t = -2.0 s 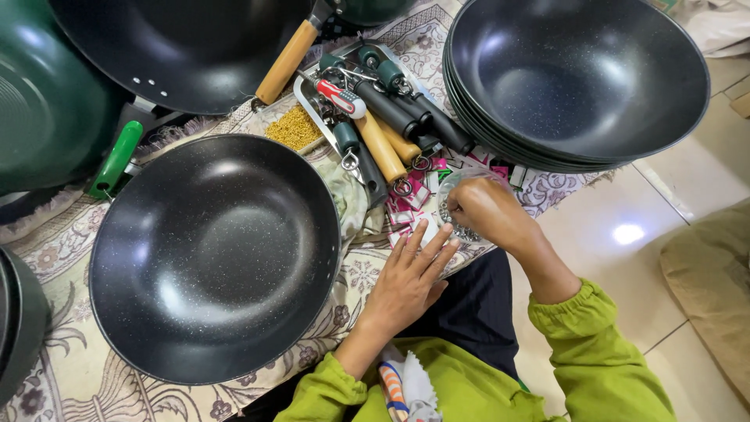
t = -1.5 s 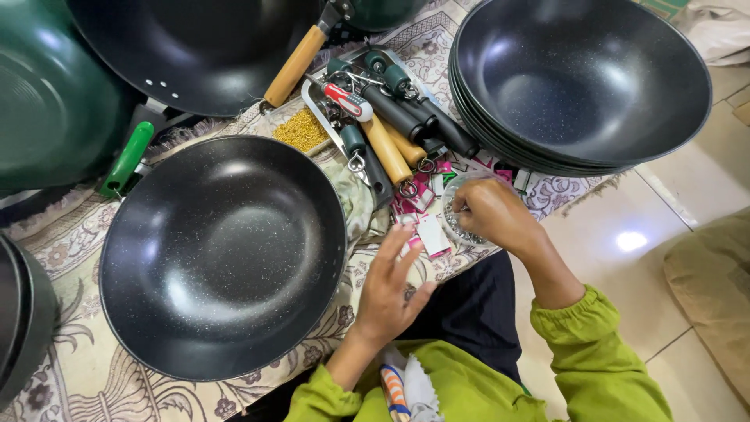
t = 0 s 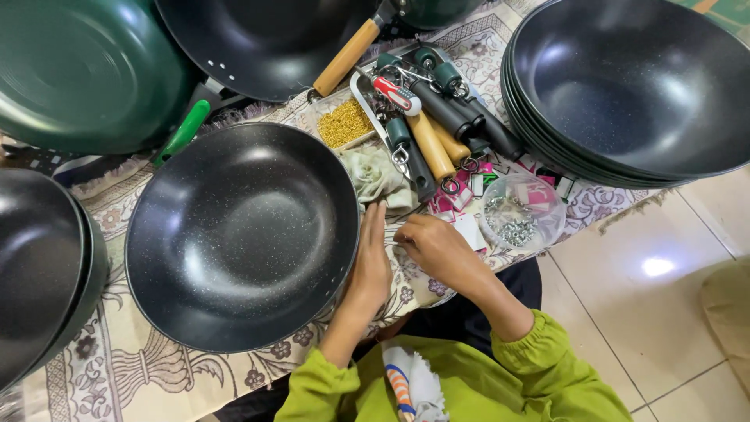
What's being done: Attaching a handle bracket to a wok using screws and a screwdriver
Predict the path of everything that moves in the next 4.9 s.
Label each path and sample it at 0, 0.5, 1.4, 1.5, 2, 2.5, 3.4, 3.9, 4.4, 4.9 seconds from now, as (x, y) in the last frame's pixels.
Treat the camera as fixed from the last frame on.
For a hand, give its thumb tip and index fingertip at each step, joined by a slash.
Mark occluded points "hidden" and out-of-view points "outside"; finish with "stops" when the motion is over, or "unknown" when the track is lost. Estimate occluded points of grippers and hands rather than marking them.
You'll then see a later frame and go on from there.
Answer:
left hand: (377, 251)/(383, 205) (385, 271)/(390, 236) (487, 271)/(496, 235) (486, 272)/(496, 235) (484, 270)/(498, 234) (484, 270)/(498, 234) (486, 277)/(496, 236) (455, 277)/(455, 238) (399, 278)/(381, 236) (425, 278)/(411, 237)
right hand: (404, 245)/(403, 244) (417, 233)/(405, 233) (493, 216)/(490, 210) (492, 222)/(490, 216) (490, 220)/(490, 217) (488, 233)/(488, 223) (515, 216)/(510, 203) (469, 233)/(468, 222) (389, 239)/(392, 241) (479, 215)/(475, 213)

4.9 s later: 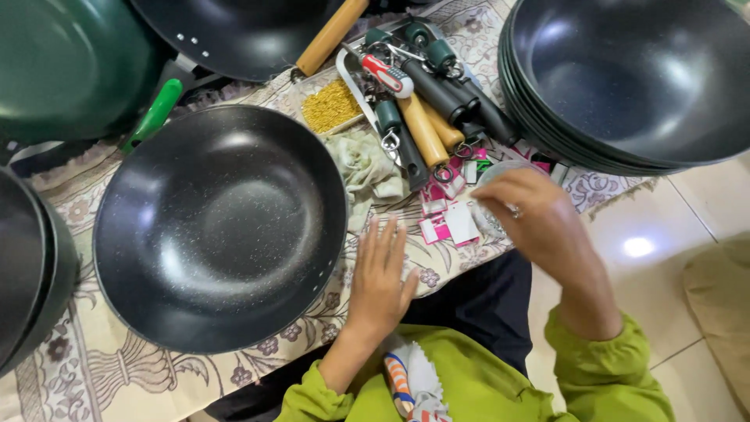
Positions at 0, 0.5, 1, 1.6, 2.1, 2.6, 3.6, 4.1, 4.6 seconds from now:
left hand: (419, 268)/(405, 227) (483, 263)/(494, 224) (481, 261)/(493, 224) (480, 262)/(495, 223) (478, 264)/(494, 224) (473, 269)/(480, 228) (392, 268)/(377, 227) (392, 268)/(379, 229) (392, 267)/(383, 232)
right hand: (476, 204)/(472, 202) (492, 210)/(493, 205) (479, 210)/(487, 207) (490, 204)/(492, 203) (493, 212)/(495, 211) (498, 198)/(495, 197) (410, 233)/(403, 231) (402, 239)/(398, 233) (413, 230)/(407, 227)

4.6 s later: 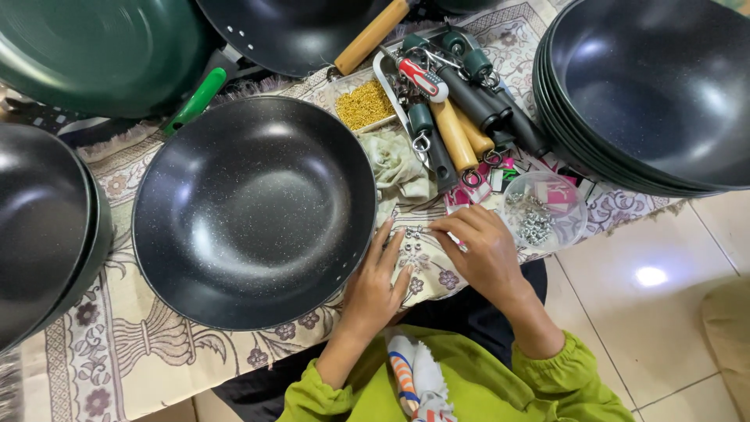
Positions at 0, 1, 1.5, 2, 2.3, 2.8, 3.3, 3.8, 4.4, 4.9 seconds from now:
flag-patterned screwdriver: (418, 77) (418, 77) (418, 77) (418, 77) (418, 77) (418, 77) (418, 77) (418, 77) (410, 72) (386, 108)
short dark green handle with long bolt: (476, 63) (473, 57) (473, 54) (488, 51) (507, 86) (419, 197) (385, 185) (379, 199) stops
left hand: (411, 266)/(405, 230) (439, 205)/(450, 191) (439, 204)/(448, 186) (438, 205)/(444, 185) (418, 231)/(415, 203) (365, 252)/(360, 227) (361, 252)/(361, 226) (452, 228)/(439, 181) (457, 200)/(432, 156) (438, 230)/(397, 175)
right hand: (435, 231)/(431, 227) (466, 73)/(483, 35) (467, 62)/(481, 47) (482, 57)/(485, 46) (503, 100)/(490, 81) (413, 212)/(417, 183) (391, 197)/(377, 175) (418, 105)/(421, 79) (416, 86)/(418, 65) (402, 126)/(388, 95)

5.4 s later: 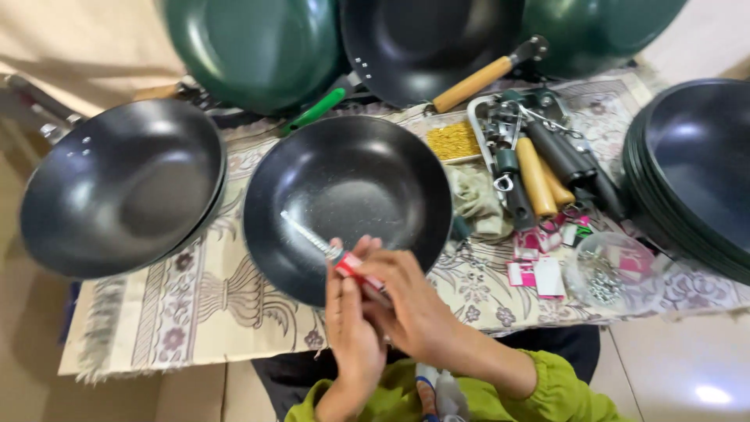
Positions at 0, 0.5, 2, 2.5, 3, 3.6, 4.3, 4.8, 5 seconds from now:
flag-patterned screwdriver: (346, 263) (234, 290) (248, 283) stops
metal handle bracket: hidden hidden hidden (503, 115) (514, 105) (431, 303) (420, 295) stops
left hand: (346, 282)/(337, 246) (240, 301)/(218, 280) (405, 290)/(400, 263) (410, 289)/(407, 266) (411, 290)/(405, 263) (397, 311)/(403, 288) (386, 291)/(394, 274) (394, 288)/(401, 271) (397, 289)/(403, 269)
right hand: (364, 303)/(358, 267) (474, 161)/(473, 147) (499, 133)/(487, 137) (525, 104)/(507, 103) (551, 96)/(537, 91) (475, 304)/(457, 301) (456, 325)/(438, 311) (447, 328)/(454, 299) (446, 325)/(449, 298)

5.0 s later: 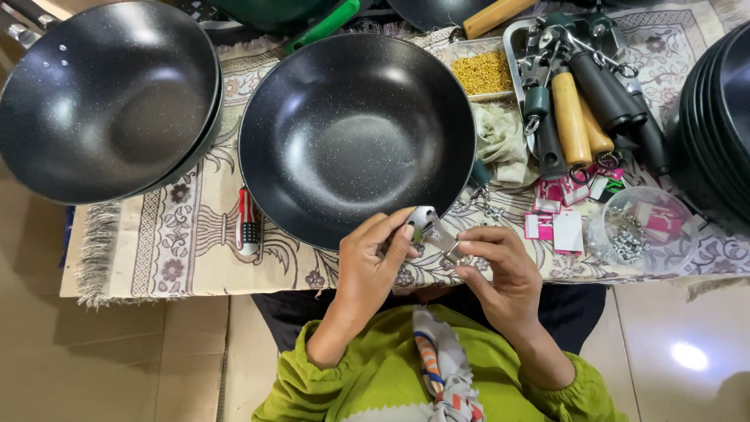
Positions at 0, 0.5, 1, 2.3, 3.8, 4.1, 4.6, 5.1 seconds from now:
green wok with black speckled interior: (356, 142) (356, 142) (356, 142) (354, 159) (360, 167) (355, 153) (359, 139) (363, 138)
metal handle bracket: (436, 234) (450, 269) (460, 254) hidden (472, 218) (472, 218) (462, 219) (420, 233)
left hand: (406, 228)/(414, 208) (438, 264)/(447, 251) (354, 249)/(344, 224) (304, 237)/(301, 217) (257, 202)/(284, 186) (361, 236)/(367, 232) (358, 217)/(373, 208) (375, 218)/(378, 206)
right hand: (456, 270)/(462, 242) (460, 272)/(431, 251) (445, 248)/(442, 227) (387, 258)/(380, 251) (449, 197)/(434, 199) (435, 191)/(426, 187) (468, 214)/(455, 218) (433, 235)/(428, 221)

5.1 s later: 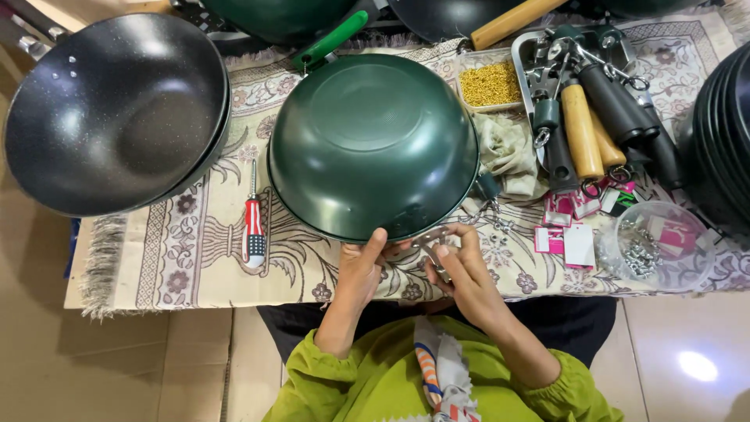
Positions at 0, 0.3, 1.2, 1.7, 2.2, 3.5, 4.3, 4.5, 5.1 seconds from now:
metal handle bracket: (435, 250) (409, 236) (394, 225) (390, 218) (395, 224) (388, 241) stops
left hand: (384, 229)/(387, 217) (395, 240)/(380, 214) (393, 231)/(376, 210) (396, 229)/(378, 210) (399, 231)/(381, 210) (393, 239)/(367, 210) (399, 242)/(379, 216) stops
right hand: (443, 247)/(437, 233) (434, 233)/(433, 226) (409, 272)/(404, 237) (415, 262)/(403, 238) (421, 268)/(416, 238) (445, 218)/(448, 201) (414, 227)/(438, 199) stops

